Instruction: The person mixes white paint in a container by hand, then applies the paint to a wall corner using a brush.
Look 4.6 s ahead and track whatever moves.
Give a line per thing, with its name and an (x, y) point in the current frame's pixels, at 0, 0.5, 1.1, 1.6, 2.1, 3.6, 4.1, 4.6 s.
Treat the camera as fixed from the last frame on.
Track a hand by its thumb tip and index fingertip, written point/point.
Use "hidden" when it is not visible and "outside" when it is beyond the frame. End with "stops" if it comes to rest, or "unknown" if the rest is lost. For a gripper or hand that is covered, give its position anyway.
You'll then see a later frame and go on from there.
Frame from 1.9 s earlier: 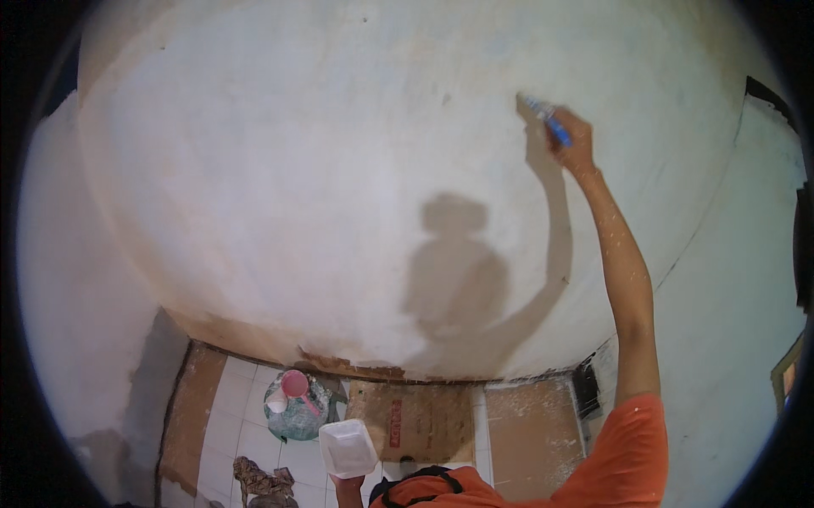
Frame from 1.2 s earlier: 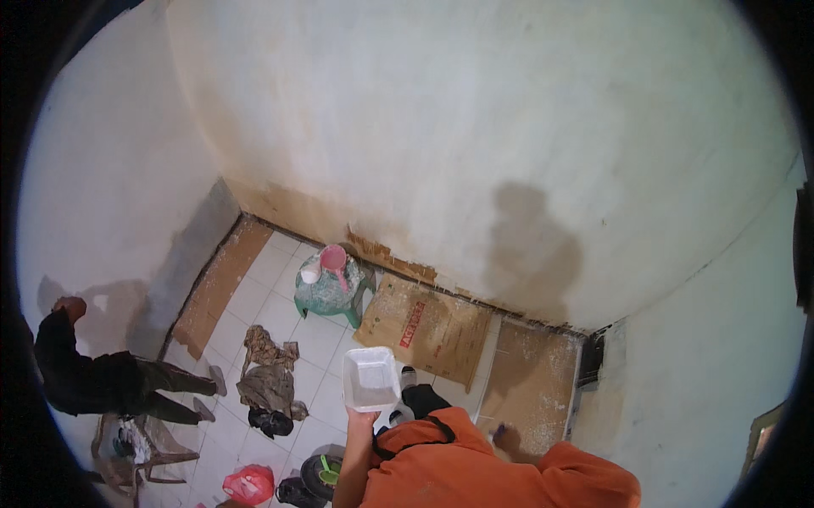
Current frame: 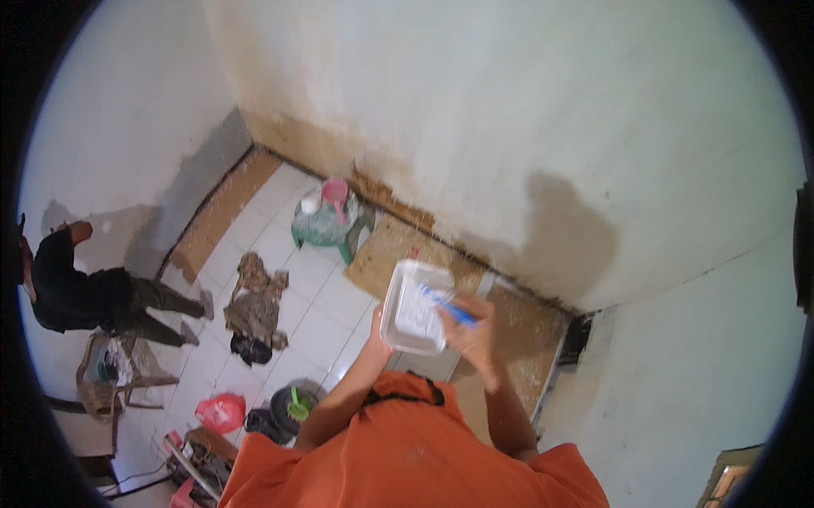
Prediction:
blue-handled paintbrush: (445, 305) (425, 322) (301, 237) (267, 193) (262, 155) (317, 227) (336, 231) (338, 231)
white rectangular plastic tray: (417, 306) (411, 311) (296, 244) (273, 207) (267, 167) (315, 226) (333, 230) (335, 227)
left hand: (388, 297)/(409, 290) (405, 327)/(413, 304) (281, 233)/(305, 229) (257, 204)/(278, 203) (254, 162)/(270, 165) (309, 222)/(306, 223) (324, 231)/(326, 229) (306, 207)/(304, 203)
right hand: (440, 311)/(446, 300) (424, 335)/(428, 321) (304, 249)/(311, 241) (263, 198)/(272, 194) (257, 159)/(267, 156) (315, 238)/(315, 244) (333, 246)/(338, 247) (323, 237)/(329, 236)

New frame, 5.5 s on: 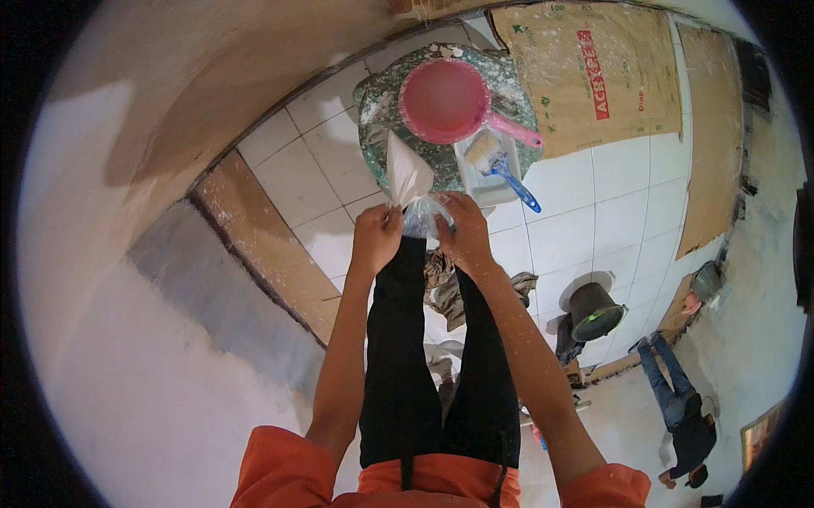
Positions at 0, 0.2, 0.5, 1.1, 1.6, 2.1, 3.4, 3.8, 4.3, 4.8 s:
plastic bag of white paint: (408, 178) (406, 213) (414, 246) (420, 296) (481, 316) (474, 285) (477, 245) stops
left hand: (397, 209)/(393, 219) (401, 245)/(394, 253) (392, 305)/(386, 300) (409, 332)/(418, 295) (473, 352)/(508, 327) (499, 282)/(505, 267) (495, 208)/(500, 215) (491, 209)/(497, 215) stops
right hand: (443, 218)/(438, 195) (421, 246)/(408, 218) (413, 292)/(397, 281) (423, 339)/(415, 342) (492, 313)/(494, 314) (507, 243)/(493, 244) (488, 197)/(481, 207) (482, 194)/(474, 202) (482, 194)/(477, 201) (477, 200)/(475, 202)

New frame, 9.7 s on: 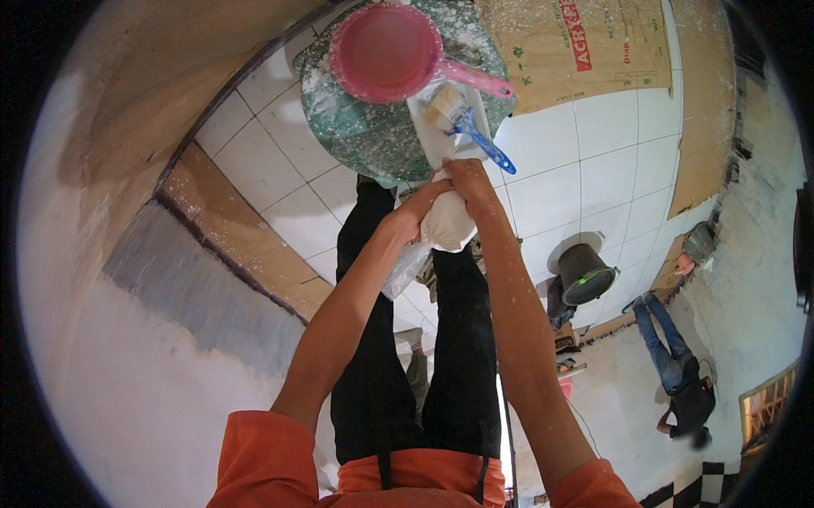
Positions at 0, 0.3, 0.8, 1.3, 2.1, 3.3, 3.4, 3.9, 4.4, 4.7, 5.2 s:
plastic bag of white paint: (446, 221) (442, 219) (447, 214) (448, 216) (460, 215) (463, 218) (463, 220) (460, 226) stops
right hand: (445, 158)/(440, 173) (444, 168)/(440, 180) (450, 161)/(440, 170) (443, 165)/(442, 176) (445, 154)/(445, 171) (450, 176)/(444, 184) (449, 176)/(444, 183) (449, 169)/(445, 176) (448, 160)/(442, 168) stops

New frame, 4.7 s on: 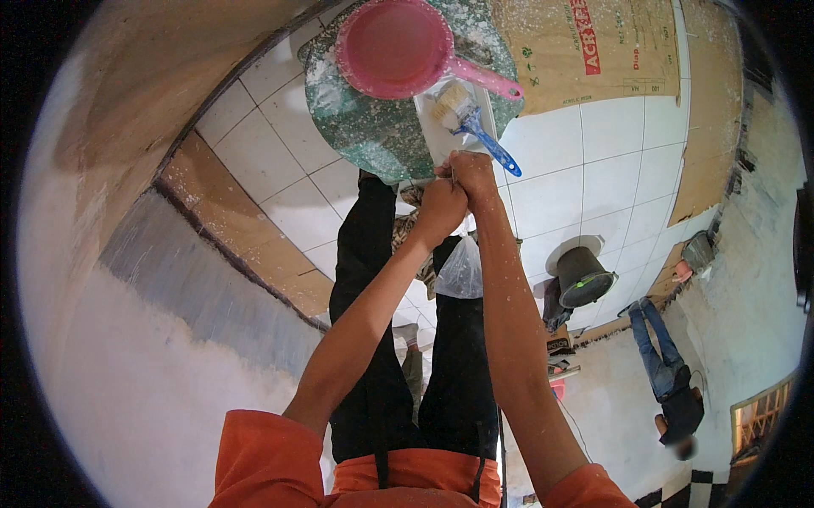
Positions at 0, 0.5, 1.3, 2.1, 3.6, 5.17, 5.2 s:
plastic bag of white paint: (464, 226) (466, 228) (462, 231) (377, 174) (386, 122) (373, 125) (373, 125)
left hand: (461, 178)/(465, 193) (460, 183)/(462, 201) (459, 191)/(458, 207) (371, 177)/(377, 189) (380, 147)/(385, 137) (386, 181)/(368, 170) (388, 185)/(368, 175)
right hand: (449, 155)/(444, 167) (453, 154)/(446, 164) (458, 157)/(444, 171) (456, 179)/(458, 160) (454, 174)/(457, 151) (450, 177)/(459, 159) (450, 175)/(459, 158)

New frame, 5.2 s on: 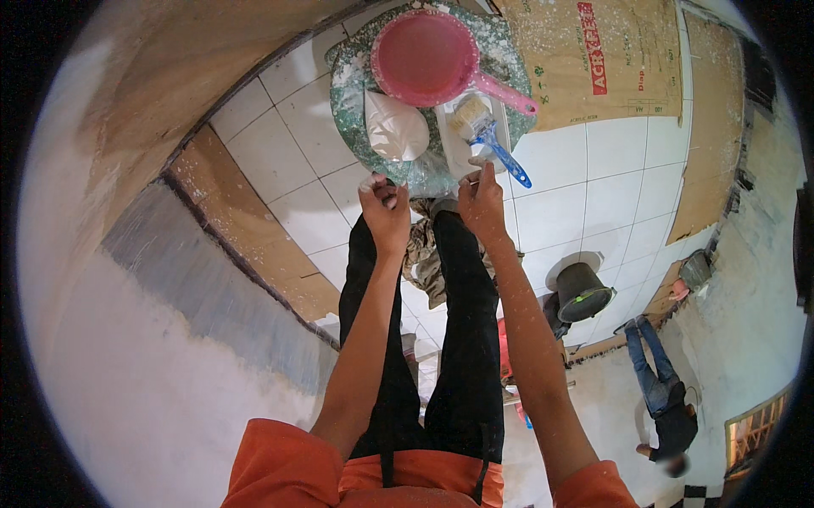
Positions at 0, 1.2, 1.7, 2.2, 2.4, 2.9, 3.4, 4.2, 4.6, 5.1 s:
blue-handled paintbrush: (487, 135) (485, 134) (487, 187) stops
pink water dipper: (425, 58) (425, 58) (427, 55) (430, 57) (462, 86) (480, 124) (473, 125) stops
left hand: (405, 188)/(387, 177) (430, 235)/(423, 226) (491, 176)/(491, 175) (460, 180)/(471, 177) (450, 181)/(461, 174) (445, 174)/(452, 179) stops
right hand: (465, 183)/(474, 167) (491, 166)/(488, 153) (469, 79)/(483, 75) (465, 80)/(482, 90) (495, 115)/(508, 125) (512, 157)/(521, 160) (507, 159)/(514, 165) (501, 160)/(513, 169) (502, 163)/(509, 166) (500, 164)/(506, 165)

